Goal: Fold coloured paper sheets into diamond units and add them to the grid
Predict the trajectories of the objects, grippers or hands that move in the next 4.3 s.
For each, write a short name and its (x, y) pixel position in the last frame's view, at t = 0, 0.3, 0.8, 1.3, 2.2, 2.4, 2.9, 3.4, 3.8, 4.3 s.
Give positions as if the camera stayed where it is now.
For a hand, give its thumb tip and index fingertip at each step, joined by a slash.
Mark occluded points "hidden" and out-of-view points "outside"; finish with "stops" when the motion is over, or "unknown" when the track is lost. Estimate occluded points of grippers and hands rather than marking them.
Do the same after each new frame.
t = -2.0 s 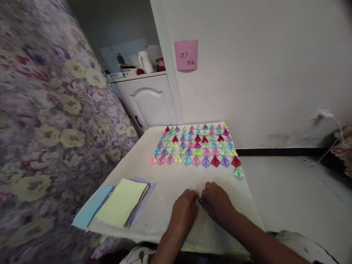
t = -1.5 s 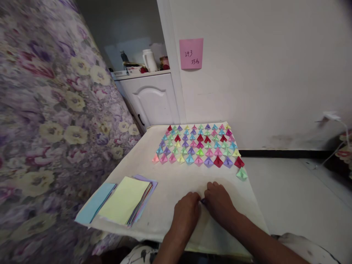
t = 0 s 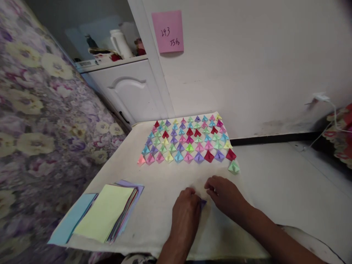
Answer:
purple folded paper diamond: (202, 203) (203, 203) hidden hidden (198, 205) (198, 205) (194, 205) (211, 174) (219, 167) (220, 167)
left hand: (196, 203)/(201, 207) (197, 201)/(201, 205) (196, 200)/(200, 204) (196, 200)/(200, 204) (190, 196)/(194, 200) (186, 197)/(192, 198) (186, 200)/(190, 203) (188, 200)/(191, 204) (189, 200)/(192, 206) (189, 199)/(193, 202)
right hand: (211, 191)/(208, 191) (211, 191)/(208, 191) (205, 198)/(201, 196) (203, 197)/(201, 197) (210, 185)/(208, 187) (209, 192)/(205, 193) (198, 202)/(199, 206) (214, 170)/(214, 175) (223, 163)/(221, 167) (230, 162)/(223, 159)

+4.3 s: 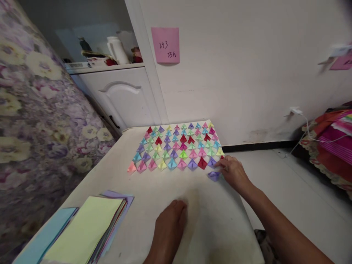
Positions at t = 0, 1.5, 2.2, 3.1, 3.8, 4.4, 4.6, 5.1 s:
left hand: (183, 209)/(188, 212) (212, 170)/(213, 170) (208, 174)/(212, 175) (213, 181)/(215, 175) (210, 181)/(211, 174) (190, 197)/(193, 200) (190, 201)/(194, 202) (190, 205)/(195, 204)
right hand: (223, 170)/(216, 167) (238, 158)/(231, 155) (237, 158)/(231, 155) (234, 160)/(228, 158) (233, 159)/(228, 157) (223, 174)/(219, 173) (220, 178)/(217, 177) (220, 176)/(218, 179)

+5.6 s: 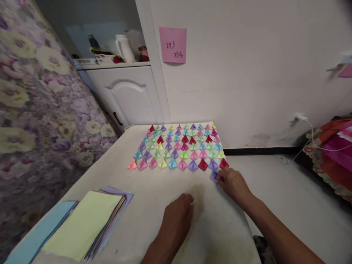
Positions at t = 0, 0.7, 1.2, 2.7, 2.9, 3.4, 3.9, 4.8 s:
left hand: (189, 207)/(193, 207) (189, 208)/(193, 207) (189, 208)/(192, 208) (175, 211)/(178, 212) (151, 215)/(155, 209) (99, 244)/(95, 231) (99, 245)/(96, 237) (92, 242)/(94, 238)
right hand: (223, 179)/(220, 183) (222, 179)/(220, 183) (223, 179)/(220, 181) (188, 218)/(191, 225) (184, 223)/(188, 229) (183, 225)/(188, 230) stops

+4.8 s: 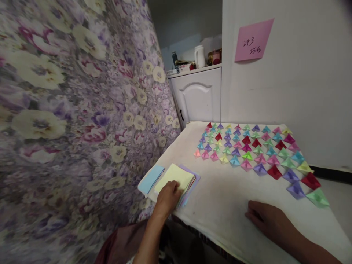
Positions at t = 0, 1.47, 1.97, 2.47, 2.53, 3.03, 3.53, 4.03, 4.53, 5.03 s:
pale yellow paper sheet: (175, 178) outside hidden hidden hidden hidden outside outside outside hidden
left hand: (180, 191)/(180, 189) outside outside outside outside outside/(215, 262) outside outside outside outside
right hand: (250, 213)/(257, 219) outside/(306, 240) unknown

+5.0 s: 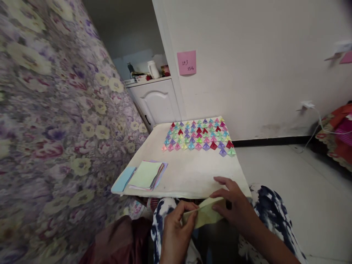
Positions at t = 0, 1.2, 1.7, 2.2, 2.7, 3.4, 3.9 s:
pale yellow paper sheet: (206, 211) (214, 234) (209, 219) (195, 212) (196, 212) (206, 216) (208, 212)
left hand: (196, 211)/(199, 214) (194, 203)/(192, 213) (203, 208)/(206, 206) (191, 202)/(193, 198) (191, 203)/(193, 198) (204, 211)/(206, 212) (199, 208)/(199, 219)
right hand: (217, 206)/(212, 200) (212, 216)/(216, 222) (212, 204)/(216, 210) (213, 207)/(217, 213) (212, 210)/(211, 210) (210, 205)/(216, 211) (212, 203)/(218, 210)

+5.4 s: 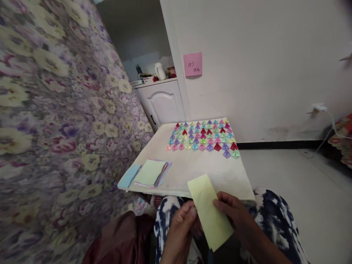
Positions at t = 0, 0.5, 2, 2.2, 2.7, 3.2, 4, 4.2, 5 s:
pale yellow paper sheet: (210, 211) (210, 211) (209, 213) (207, 217) (207, 212) (208, 211) (209, 212) (207, 213) (203, 215)
left hand: (197, 208)/(204, 205) (203, 219)/(208, 204) (207, 218)/(205, 197) (206, 217)/(206, 201) (198, 208)/(182, 189) (197, 207)/(206, 223) (199, 206)/(194, 195) (204, 208)/(203, 198) (206, 209)/(210, 206)
right hand: (215, 202)/(217, 209) (215, 201)/(217, 208) (214, 202)/(219, 211) (212, 206)/(218, 215) (213, 206)/(220, 215) (214, 205)/(219, 214) (213, 204)/(220, 213) (212, 204)/(218, 213) (212, 207)/(216, 216)

